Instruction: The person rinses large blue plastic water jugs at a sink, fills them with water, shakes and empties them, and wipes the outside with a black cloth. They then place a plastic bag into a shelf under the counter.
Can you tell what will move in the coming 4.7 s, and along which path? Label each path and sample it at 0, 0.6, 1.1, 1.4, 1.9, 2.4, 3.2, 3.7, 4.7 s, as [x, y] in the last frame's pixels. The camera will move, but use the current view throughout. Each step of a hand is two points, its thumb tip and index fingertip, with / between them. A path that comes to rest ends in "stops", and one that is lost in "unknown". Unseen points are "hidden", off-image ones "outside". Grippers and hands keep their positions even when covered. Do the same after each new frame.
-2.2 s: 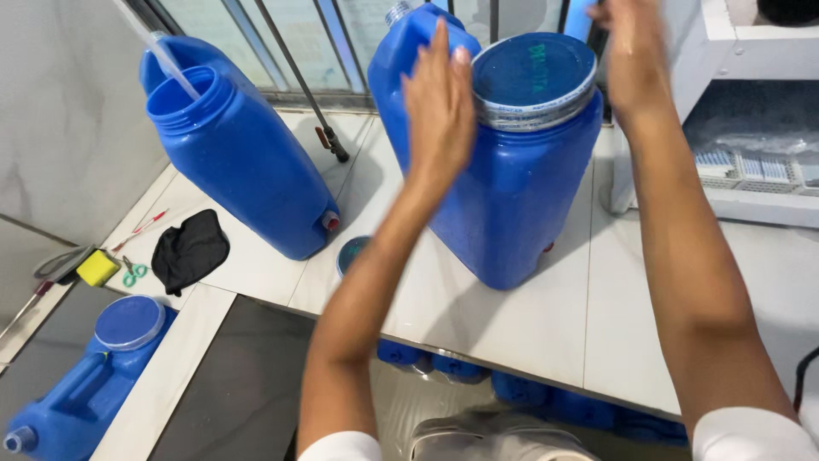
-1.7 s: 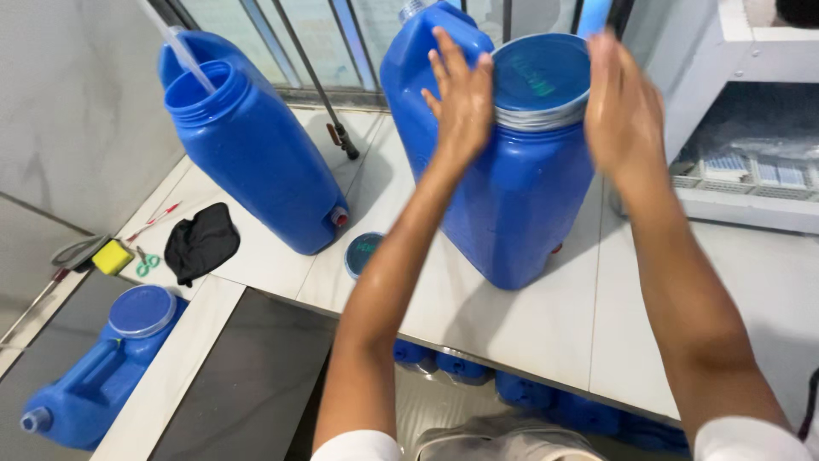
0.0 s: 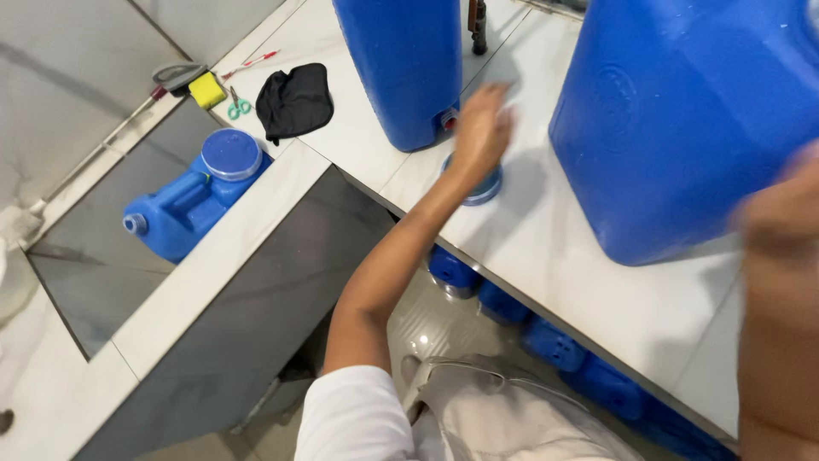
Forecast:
dark teal jug lid with green lettering: [476, 183] [478, 180] [354, 151] [277, 116] outside outside [356, 138] stops
black and blue cloth: [294, 102] [294, 102] [294, 102] [294, 102] [294, 102] [294, 102] [321, 122] [295, 105] [169, 147]
left hand: [515, 116]/[511, 84] [511, 221]/[513, 163] [370, 173]/[359, 142] [248, 106]/[287, 107] outside outside [360, 147]/[354, 145] [275, 82]/[281, 89] [168, 147]/[195, 136]
right hand: [693, 149]/[703, 111] [524, 161]/[523, 163] [517, 66]/[522, 53] [475, 55]/[476, 35] [485, 44]/[488, 28] [509, 75]/[514, 42] unknown

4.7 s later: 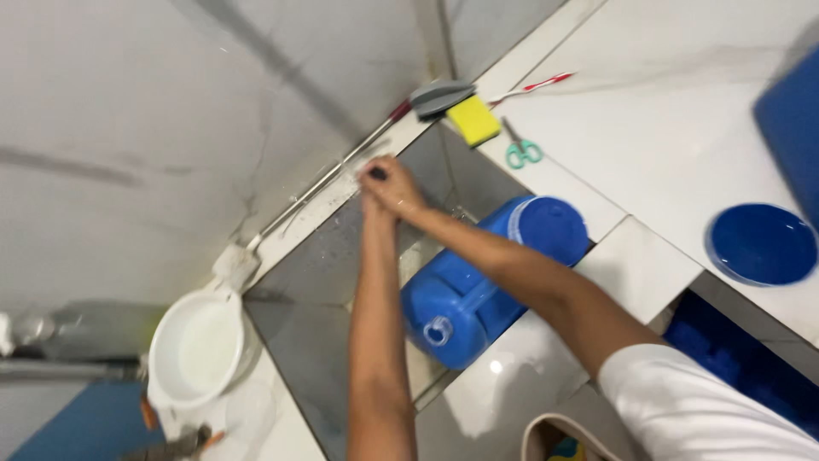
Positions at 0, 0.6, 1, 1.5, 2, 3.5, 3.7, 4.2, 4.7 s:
dark teal jug lid with green lettering: [761, 245] [761, 245] [761, 245] [761, 245] [761, 245] [679, 230] [672, 231] [671, 181] [778, 100]
black and blue cloth: [377, 173] [412, 174] [644, 212] outside outside outside stops
left hand: [358, 163]/[387, 152] [386, 143]/[398, 154] [572, 190]/[598, 157] outside outside [627, 267]/[594, 203] [628, 268]/[614, 231] [593, 183]/[579, 173] [714, 88]/[698, 84]
right hand: [353, 166]/[355, 159] [386, 114]/[402, 123] [603, 185]/[593, 189] outside outside outside outside outside outside

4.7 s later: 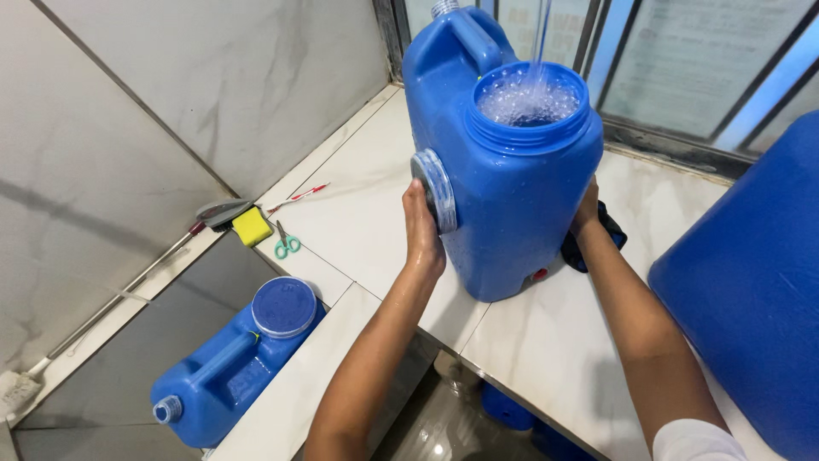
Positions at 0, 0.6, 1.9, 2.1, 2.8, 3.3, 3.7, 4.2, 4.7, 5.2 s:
dark teal jug lid with green lettering: [434, 191] [415, 73] [518, 100] [517, 95] [518, 103] [530, 102] [588, 120] stops
large blue water jug with red tap: [502, 164] [502, 164] [502, 164] [502, 164] [502, 164] [502, 164] [513, 174] [482, 134] [470, 163] [461, 186]
large blue water jug with yellow tie: [233, 374] [233, 374] [233, 374] [233, 374] [233, 374] [233, 374] [233, 374] [233, 374] [252, 369] [198, 371]
blue jug lid with white rim: [284, 307] [284, 307] [284, 307] [284, 307] [284, 307] [284, 307] [284, 307] [284, 307] [284, 307] [239, 288]
left hand: [421, 185]/[429, 181] [394, 66]/[407, 51] [525, 99]/[516, 73] [509, 102]/[497, 76] [459, 84]/[427, 58] [496, 120]/[470, 84] [488, 174]/[476, 127] [472, 77]/[466, 70] [281, 325]/[295, 327] [210, 309]/[212, 302]
right hand: [556, 164]/[552, 163] [535, 165]/[541, 150] [529, 72]/[494, 63] [535, 66]/[497, 64] [591, 28]/[557, 37] [594, 84]/[584, 86] [504, 258]/[544, 232] [434, 156]/[456, 126] unknown

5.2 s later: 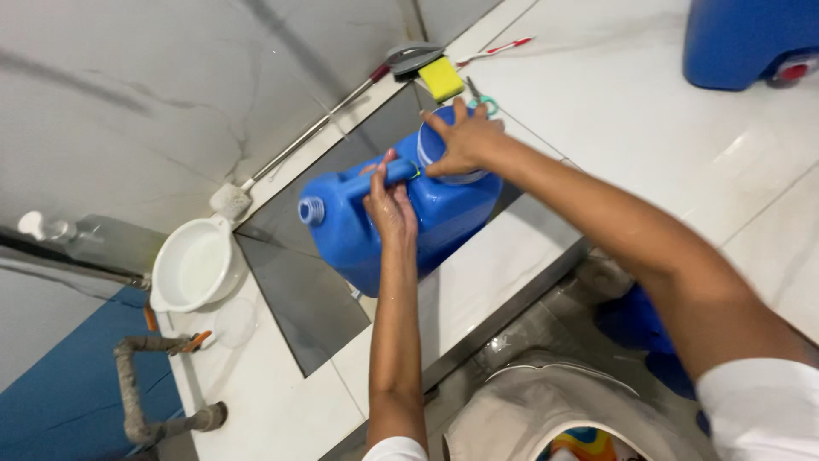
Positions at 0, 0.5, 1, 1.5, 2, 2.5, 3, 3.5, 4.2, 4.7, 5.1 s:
black and blue cloth: outside outside outside outside outside outside outside outside [760, 239] [588, 191] [488, 206]
large blue water jug with yellow tie: [390, 218] [290, 219] [241, 212] [260, 181] [420, 98] [742, 44] [723, 55] [729, 63] [712, 151] stops
blue jug lid with white rim: [450, 141] [440, 191] [422, 200] [492, 171] outside outside stops
left hand: [378, 165]/[377, 159] [394, 169]/[381, 167] [405, 182]/[392, 177] [440, 173]/[434, 167] outside outside outside outside [696, 246]/[694, 264] [553, 176]/[542, 182] [459, 206]/[463, 207]
right hand: [431, 183]/[421, 117] [431, 182]/[446, 136] [423, 204]/[424, 148] [504, 172]/[508, 114] outside outside outside [770, 156]/[778, 127] [731, 220]/[762, 218] [587, 179]/[638, 165] [495, 191]/[506, 185]

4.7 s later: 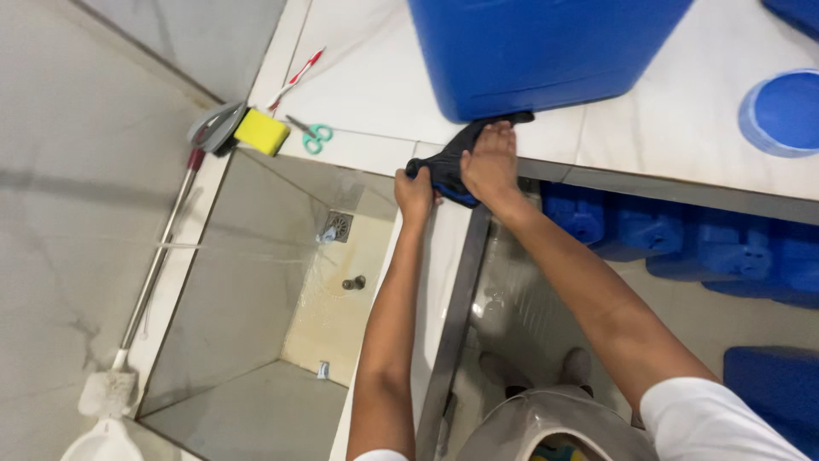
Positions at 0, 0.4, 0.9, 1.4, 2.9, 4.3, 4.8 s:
black and blue cloth: [458, 159] [387, 221] [304, 255] [284, 265] [769, 219] [667, 12] [633, 46]
blue jug lid with white rim: [783, 113] [783, 113] [783, 113] [783, 113] [783, 113] [734, 13] outside
left hand: [426, 157]/[421, 167] [365, 231]/[370, 228] [290, 223]/[321, 215] [288, 247]/[313, 235] [560, 180]/[556, 165] [613, 107]/[617, 91] [626, 86]/[631, 69]
right hand: [455, 144]/[486, 109] [387, 200]/[392, 188] [300, 263]/[298, 239] [264, 258]/[285, 263] [713, 230]/[698, 204] [620, 14]/outside [541, 78]/[529, 44]

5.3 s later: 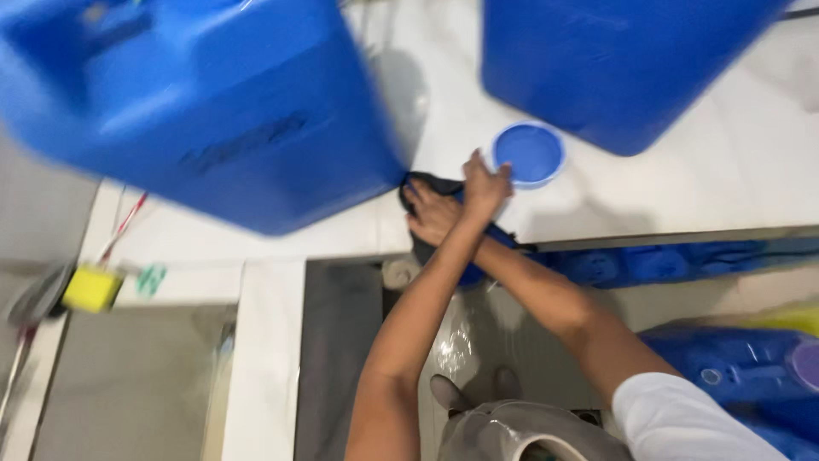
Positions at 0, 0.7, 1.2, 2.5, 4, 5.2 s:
black and blue cloth: [448, 218] [340, 227] [309, 192] [307, 219] outside [175, 368]
left hand: [507, 161]/[476, 145] [298, 330]/[296, 316] [251, 333]/[244, 321] [289, 291]/[276, 280] outside [150, 376]/[143, 383]
right hand: [402, 216]/[403, 182] [302, 242]/[283, 224] [293, 217]/[289, 191] [306, 252]/[293, 227] [281, 376]/[280, 384] [68, 400]/[84, 410]

